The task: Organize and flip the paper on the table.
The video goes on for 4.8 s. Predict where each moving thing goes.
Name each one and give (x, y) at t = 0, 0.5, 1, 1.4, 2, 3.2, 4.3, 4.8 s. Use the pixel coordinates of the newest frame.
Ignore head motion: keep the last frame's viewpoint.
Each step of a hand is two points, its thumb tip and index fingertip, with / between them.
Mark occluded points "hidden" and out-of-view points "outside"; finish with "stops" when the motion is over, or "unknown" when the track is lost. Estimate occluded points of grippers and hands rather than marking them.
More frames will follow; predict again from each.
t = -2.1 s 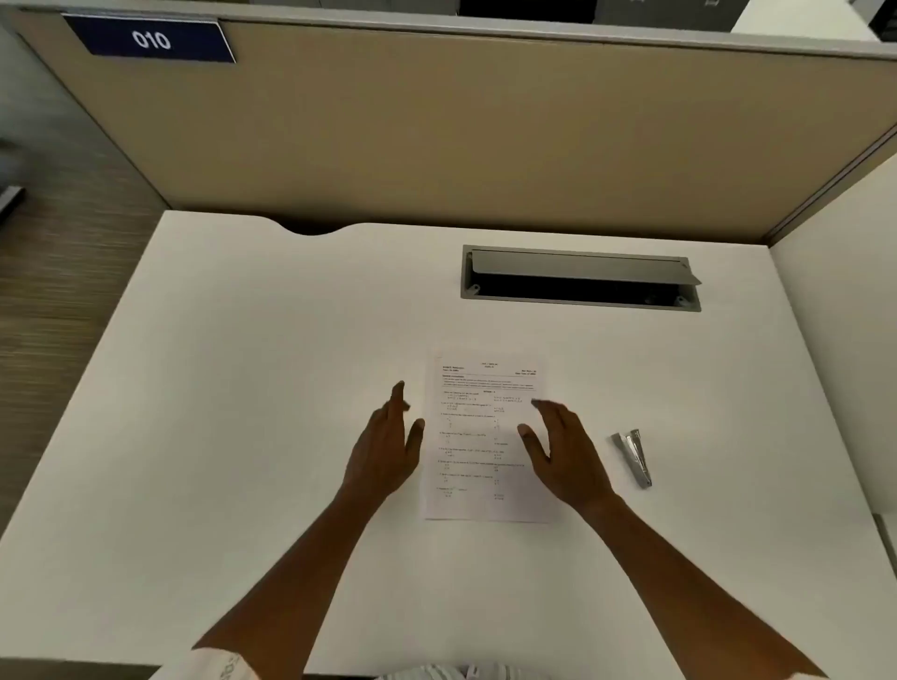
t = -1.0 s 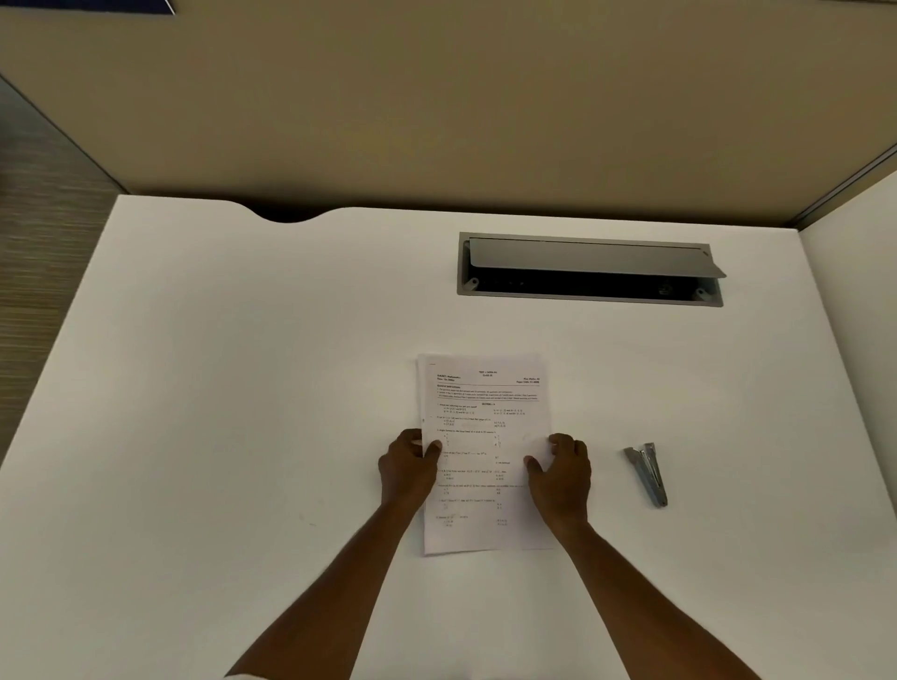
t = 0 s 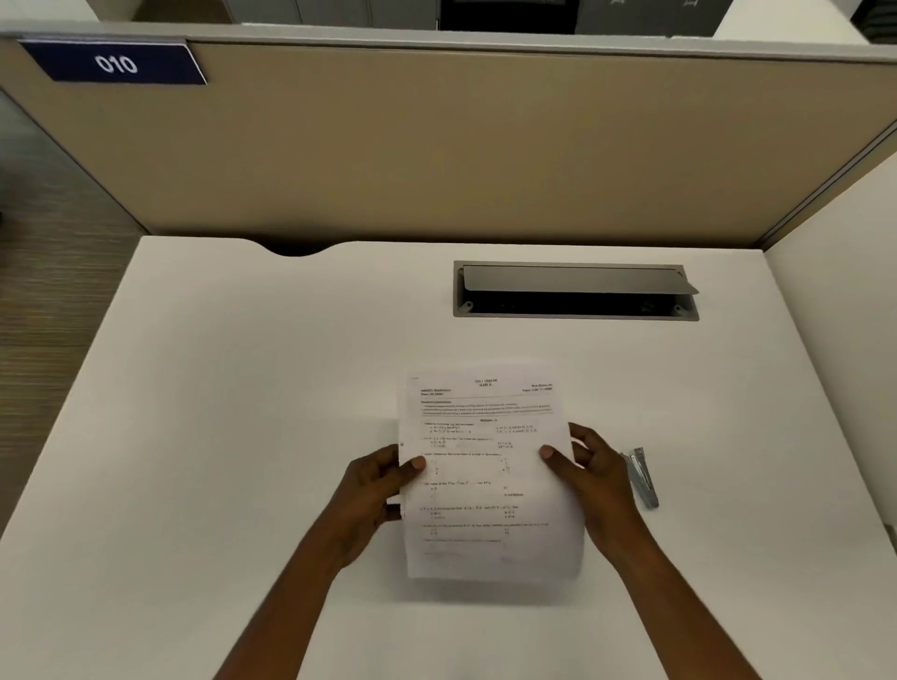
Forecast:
printed white paper sheets: (491, 474) (492, 467) (488, 517) (483, 531) (490, 539) (525, 588) (480, 531) (479, 517)
left hand: (421, 460)/(428, 445) (390, 393)/(400, 383) (381, 391)/(391, 399) (369, 393)/(381, 400) (387, 425)/(400, 399) (467, 484)/(432, 415) (421, 498)/(422, 467) (420, 490)/(413, 460)
right hand: (544, 452)/(553, 429) (565, 465)/(569, 440) (577, 487)/(573, 468) (575, 485)/(569, 473) (589, 489)/(578, 479) (575, 475)/(534, 460) (532, 525)/(536, 519) (527, 512)/(539, 533)

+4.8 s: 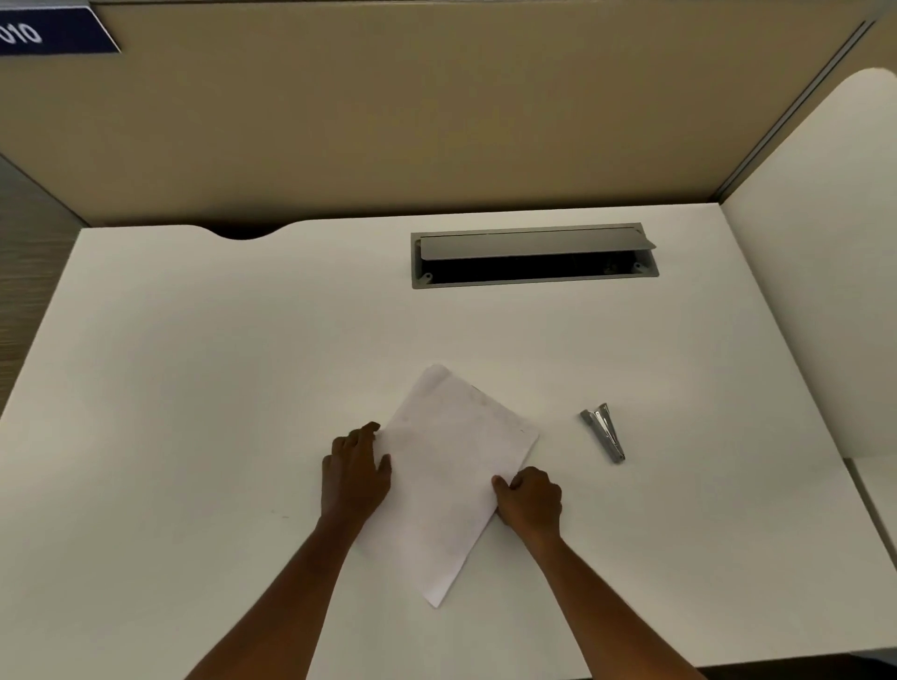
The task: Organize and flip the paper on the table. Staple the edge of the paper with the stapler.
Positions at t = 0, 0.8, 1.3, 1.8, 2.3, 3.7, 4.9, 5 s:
printed white paper sheets: (437, 477) (422, 471) (422, 471) (422, 471) (422, 471) (410, 433) stops
small silver stapler: (605, 432) (593, 426) (528, 434) (541, 428) (540, 432) (532, 474) (523, 471) (524, 469)
left hand: (384, 461)/(376, 432) (496, 495)/(471, 432) (494, 472)/(468, 419) (493, 465)/(490, 422) (493, 466)/(485, 418) (486, 481)/(476, 423) (488, 470)/(491, 431) (488, 471)/(490, 430)
right hand: (494, 474)/(508, 493) (591, 436)/(598, 421) (526, 429)/(533, 415) (542, 429)/(545, 425) (536, 431)/(546, 429) (533, 485)/(539, 478) (521, 473)/(517, 465) (520, 470)/(517, 465)

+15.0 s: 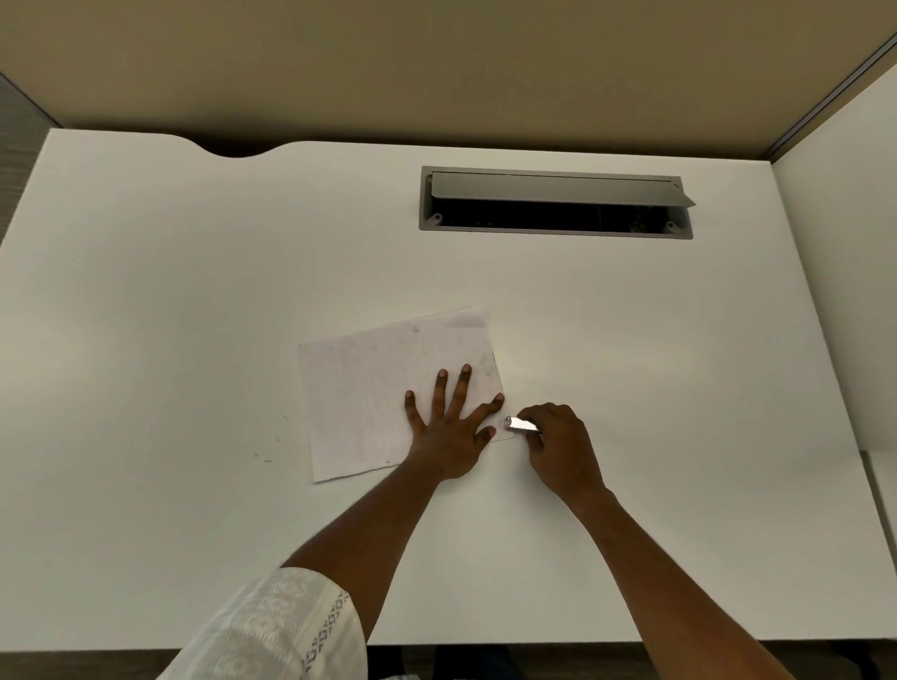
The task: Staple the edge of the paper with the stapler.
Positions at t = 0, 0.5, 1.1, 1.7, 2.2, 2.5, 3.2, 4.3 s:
small silver stapler: (526, 426) (522, 425) (533, 421) (550, 413) stops
left hand: (492, 426)/(495, 390) (492, 426)/(495, 390) (493, 427)/(495, 391) (479, 428)/(476, 407) (485, 419)/(480, 404) (500, 410)/(488, 406) (501, 415)/(487, 413) (497, 420)/(489, 393)
right hand: (531, 430)/(521, 419) (523, 430)/(517, 425) (531, 424)/(529, 412) (517, 432)/(520, 416) (497, 420)/(510, 424) (505, 422)/(509, 429) (516, 430)/(512, 427) (545, 426)/(548, 410)

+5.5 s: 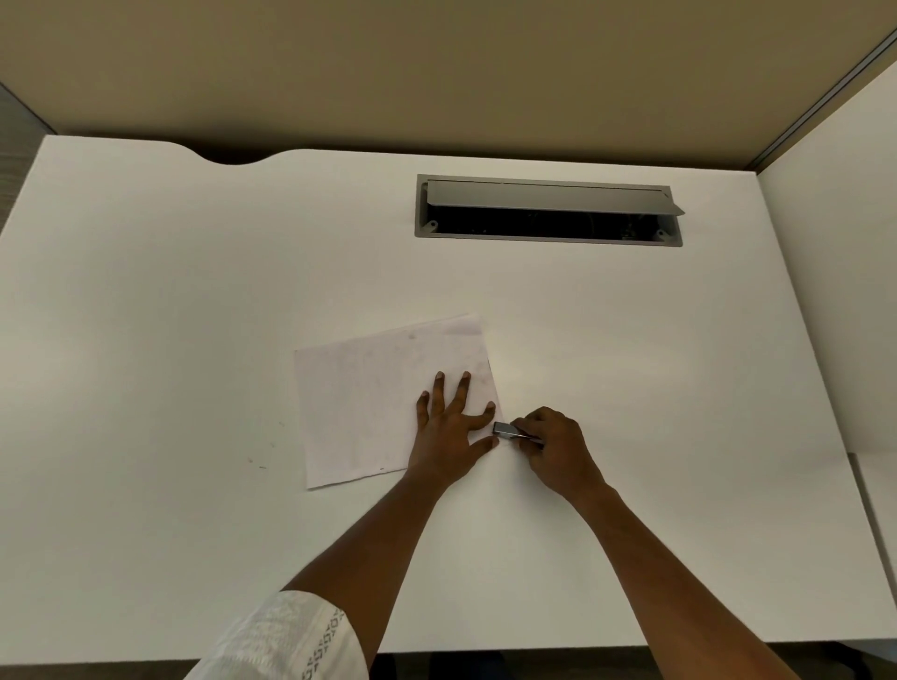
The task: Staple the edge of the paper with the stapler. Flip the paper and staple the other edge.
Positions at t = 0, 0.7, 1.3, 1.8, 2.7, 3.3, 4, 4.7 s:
printed white paper sheets: (397, 400) (397, 400) (397, 400) (397, 400) (398, 402) (390, 399) (422, 399) (442, 448)
small silver stapler: (519, 433) (519, 425) (537, 415) (545, 426) stops
left hand: (497, 434)/(490, 406) (499, 439)/(491, 411) (492, 423)/(496, 414) (493, 421)/(493, 412) (484, 444)/(471, 405) (471, 402)/(471, 391) (388, 299)/(401, 307) (366, 375)/(366, 370)
right hand: (519, 440)/(512, 425) (517, 430)/(509, 417) (544, 431)/(536, 414) (520, 443)/(521, 425) (493, 430)/(498, 431) (504, 385)/(490, 391) (503, 355)/(491, 344) (491, 396)/(492, 389)

